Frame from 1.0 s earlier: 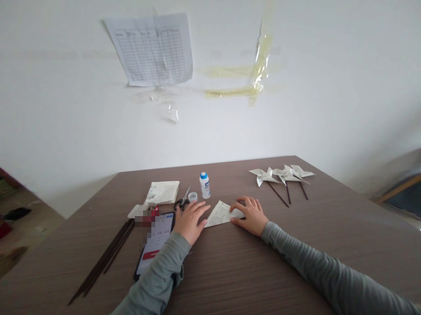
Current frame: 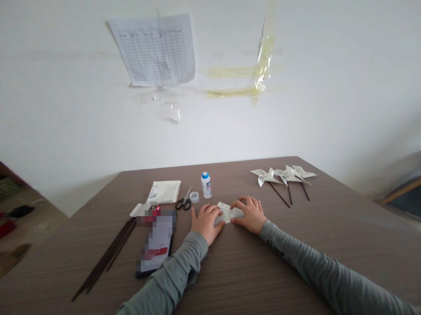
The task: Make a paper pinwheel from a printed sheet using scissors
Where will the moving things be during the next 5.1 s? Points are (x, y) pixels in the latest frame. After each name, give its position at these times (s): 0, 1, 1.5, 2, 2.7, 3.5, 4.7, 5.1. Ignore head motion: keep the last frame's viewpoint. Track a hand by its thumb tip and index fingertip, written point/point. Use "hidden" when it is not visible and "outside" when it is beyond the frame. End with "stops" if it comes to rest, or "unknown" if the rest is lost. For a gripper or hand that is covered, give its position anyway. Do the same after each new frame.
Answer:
left hand: (220, 223)/(224, 216) (219, 222)/(223, 216) (220, 222)/(224, 216) (222, 221)/(224, 213) (209, 226)/(215, 215) (197, 228)/(208, 217) (203, 222)/(209, 216) (203, 222)/(209, 215)
right hand: (232, 220)/(229, 210) (251, 213)/(243, 203) (234, 215)/(229, 208) (229, 220)/(224, 208) (231, 219)/(226, 206) (235, 218)/(229, 206) (239, 212)/(234, 208) (240, 212)/(233, 209)

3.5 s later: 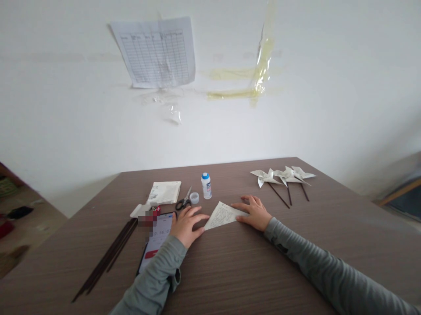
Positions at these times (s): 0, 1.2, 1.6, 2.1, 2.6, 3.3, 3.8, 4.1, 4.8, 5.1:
printed square paper sheet: (224, 214) (222, 211) (223, 211) (223, 211) (223, 213) (226, 222) stops
left hand: (198, 228)/(209, 218) (204, 222)/(209, 217) (204, 222)/(209, 215) (203, 223)/(209, 218) (207, 219)/(211, 221) (210, 228)/(211, 218) (205, 224)/(210, 215) (196, 218)/(201, 211) (179, 213)/(185, 212) (179, 211)/(187, 212)
right hand: (235, 218)/(230, 206) (240, 213)/(234, 209) (240, 213)/(233, 209) (240, 212)/(237, 213) (243, 215)/(241, 218) (240, 216)/(239, 219) (233, 228)/(222, 216) stops

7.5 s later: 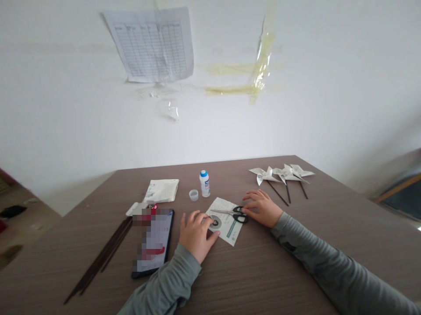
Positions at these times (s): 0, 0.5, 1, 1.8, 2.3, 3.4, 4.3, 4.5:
printed square paper sheet: (224, 220) (224, 220) (224, 220) (224, 219) (226, 221) (227, 199) (217, 198) (215, 200)
black-handled scissors: (232, 213) (235, 211) (238, 211) (241, 204) (239, 207) (246, 192) (250, 193) (243, 198)
left hand: (210, 230)/(214, 224) (211, 230)/(214, 224) (211, 230)/(214, 222) (201, 221)/(204, 217) (198, 217)/(204, 220) (219, 216)/(214, 214) (217, 218)/(214, 213) (217, 219)/(211, 213)
right hand: (240, 211)/(240, 213) (242, 216)/(239, 212) (246, 214)/(242, 213) (245, 210)/(241, 204) (243, 210)/(240, 206) (246, 198)/(246, 194) (242, 201)/(244, 203) (242, 207)/(243, 203)

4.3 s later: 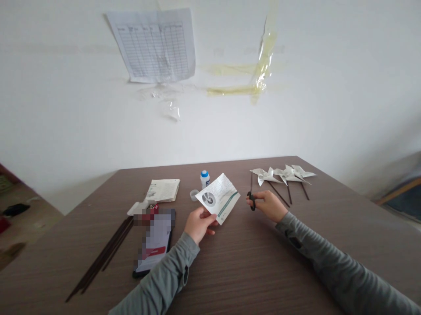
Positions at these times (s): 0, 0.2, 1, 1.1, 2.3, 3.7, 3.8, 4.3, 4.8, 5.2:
printed square paper sheet: (218, 198) (217, 200) (208, 187) (206, 186) (200, 184) stops
black-handled scissors: (251, 193) (244, 199) (243, 208) (242, 209) (229, 220) stops
left hand: (219, 218)/(215, 213) (218, 219)/(213, 213) (217, 206)/(207, 207) (216, 204)/(206, 205) (214, 200)/(204, 202) stops
right hand: (244, 201)/(245, 203) (243, 207)/(244, 204) (237, 212)/(236, 207) (236, 212)/(235, 209) (226, 231)/(225, 227) stops

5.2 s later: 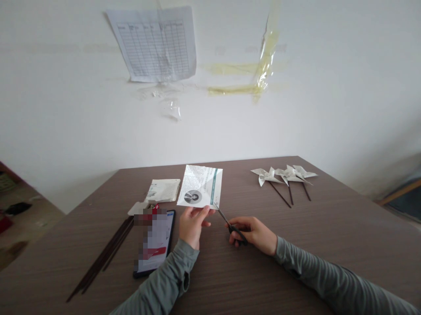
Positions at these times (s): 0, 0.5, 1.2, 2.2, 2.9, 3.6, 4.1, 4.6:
left hand: (215, 203)/(204, 204) (216, 203)/(205, 203) (215, 204)/(204, 206) (217, 205)/(205, 208) (218, 207)/(208, 209) stops

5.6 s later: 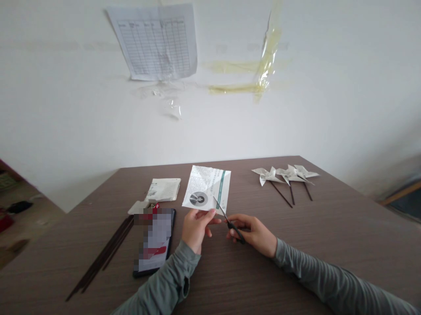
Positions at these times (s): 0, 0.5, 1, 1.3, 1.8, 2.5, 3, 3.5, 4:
printed square paper sheet: (207, 189) (208, 189) (210, 190) (211, 190) (212, 190) (212, 190) (210, 195) (213, 195) (225, 206)
black-handled scissors: (226, 219) (227, 218) (229, 219) (229, 219) (229, 217) (229, 217) (229, 224) (245, 202) (247, 207)
left hand: (220, 209)/(211, 209) (220, 209)/(211, 209) (222, 209)/(213, 210) (224, 210)/(214, 210) (223, 210)/(214, 210) (224, 209)/(213, 210) (214, 202)/(206, 207) (213, 205)/(205, 211) (219, 210)/(213, 217)
right hand: (220, 233)/(221, 227) (222, 234)/(222, 227) (222, 232)/(222, 225) (224, 231)/(223, 226) (223, 231)/(223, 225) (222, 230)/(223, 224) (224, 238)/(223, 227) (240, 210)/(240, 200) (243, 210)/(241, 201)

